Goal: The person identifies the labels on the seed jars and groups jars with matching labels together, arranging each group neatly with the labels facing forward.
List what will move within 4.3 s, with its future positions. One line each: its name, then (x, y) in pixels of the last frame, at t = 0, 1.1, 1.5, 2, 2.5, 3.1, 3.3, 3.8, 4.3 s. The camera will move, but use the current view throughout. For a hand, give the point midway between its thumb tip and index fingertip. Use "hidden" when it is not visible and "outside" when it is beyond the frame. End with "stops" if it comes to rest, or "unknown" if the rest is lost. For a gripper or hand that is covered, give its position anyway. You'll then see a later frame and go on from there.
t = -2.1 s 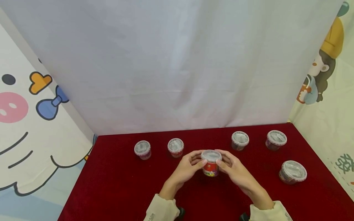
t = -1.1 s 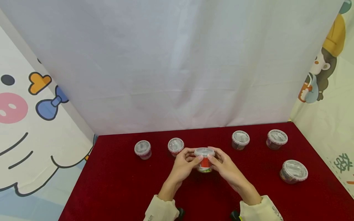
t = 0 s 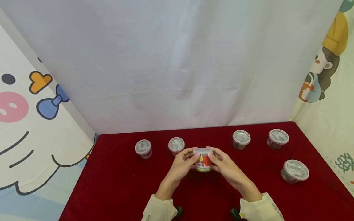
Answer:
red-label seed jar: (203, 159) (202, 151) (201, 148) (198, 146) (196, 146) stops
left hand: (195, 148) (195, 145) (194, 145) (191, 143) (192, 144) (193, 149) (196, 153) (210, 153) (218, 150)
right hand: (204, 147) (202, 143) (201, 142) (198, 141) (197, 141) (199, 141) (203, 140) (217, 137) (235, 133)

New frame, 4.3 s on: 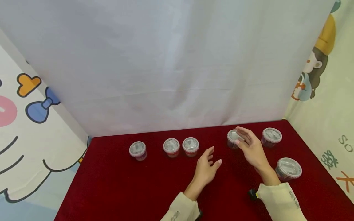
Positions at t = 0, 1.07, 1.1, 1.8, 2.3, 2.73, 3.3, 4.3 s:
green-label seed jar: (233, 139) (233, 139) (233, 139) (235, 140) (229, 146) (221, 152) (212, 156) (202, 158)
left hand: (213, 150) (225, 141) (225, 141) (226, 140) (220, 140) (214, 144) (204, 147) (196, 148)
right hand: (230, 132) (235, 134) (235, 134) (232, 136) (228, 139) (221, 144) (211, 145) (204, 146)

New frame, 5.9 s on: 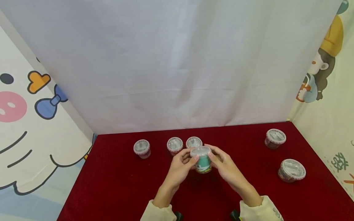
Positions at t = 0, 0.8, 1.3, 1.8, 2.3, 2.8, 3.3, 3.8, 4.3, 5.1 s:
green-label seed jar: (202, 159) (201, 162) (193, 166) (183, 170) (174, 174) (174, 176) stops
left hand: (195, 150) (193, 151) (187, 155) (178, 160) (171, 166) (171, 172) (172, 173) (178, 167) (206, 167) (230, 163)
right hand: (202, 146) (200, 149) (193, 154) (183, 159) (176, 165) (175, 170) (176, 170) (194, 161) (220, 152) (254, 149)

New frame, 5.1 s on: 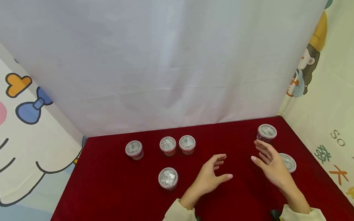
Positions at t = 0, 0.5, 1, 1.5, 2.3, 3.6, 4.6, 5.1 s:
green-label seed jar: (288, 163) (288, 163) (288, 163) (288, 163) (282, 164) (243, 164) (215, 161) (211, 162)
left hand: (224, 161) (237, 160) (250, 161) (258, 159) (268, 163) (233, 155) (207, 150) (202, 151)
right hand: (246, 146) (265, 146) (276, 151) (278, 153) (275, 159) (239, 154) (214, 149) (210, 150)

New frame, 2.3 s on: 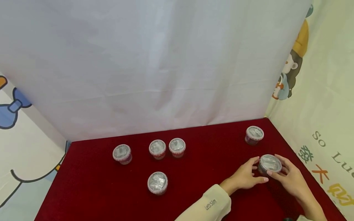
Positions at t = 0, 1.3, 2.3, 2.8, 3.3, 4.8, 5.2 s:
green-label seed jar: (269, 165) (232, 166) (205, 164) (201, 165) (198, 165) (192, 170) (189, 171)
left hand: (256, 164) (223, 157) (198, 152) (192, 153) (190, 154) (185, 158) (183, 161)
right hand: (263, 160) (229, 156) (204, 152) (200, 152) (196, 152) (191, 155) (189, 158)

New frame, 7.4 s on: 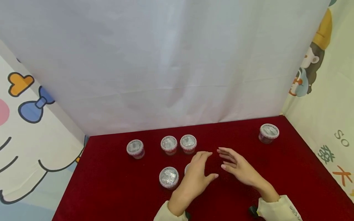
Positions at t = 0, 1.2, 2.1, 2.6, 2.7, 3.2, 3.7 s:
purple-label seed jar: (268, 133) (268, 133) (268, 133) (268, 133) (267, 133) (255, 139) (248, 147)
left hand: (210, 160) (239, 144) (247, 141) (245, 142) (243, 142) (237, 141) (235, 140)
right hand: (215, 154) (261, 133) (266, 131) (264, 129) (264, 129) (253, 133) (245, 139)

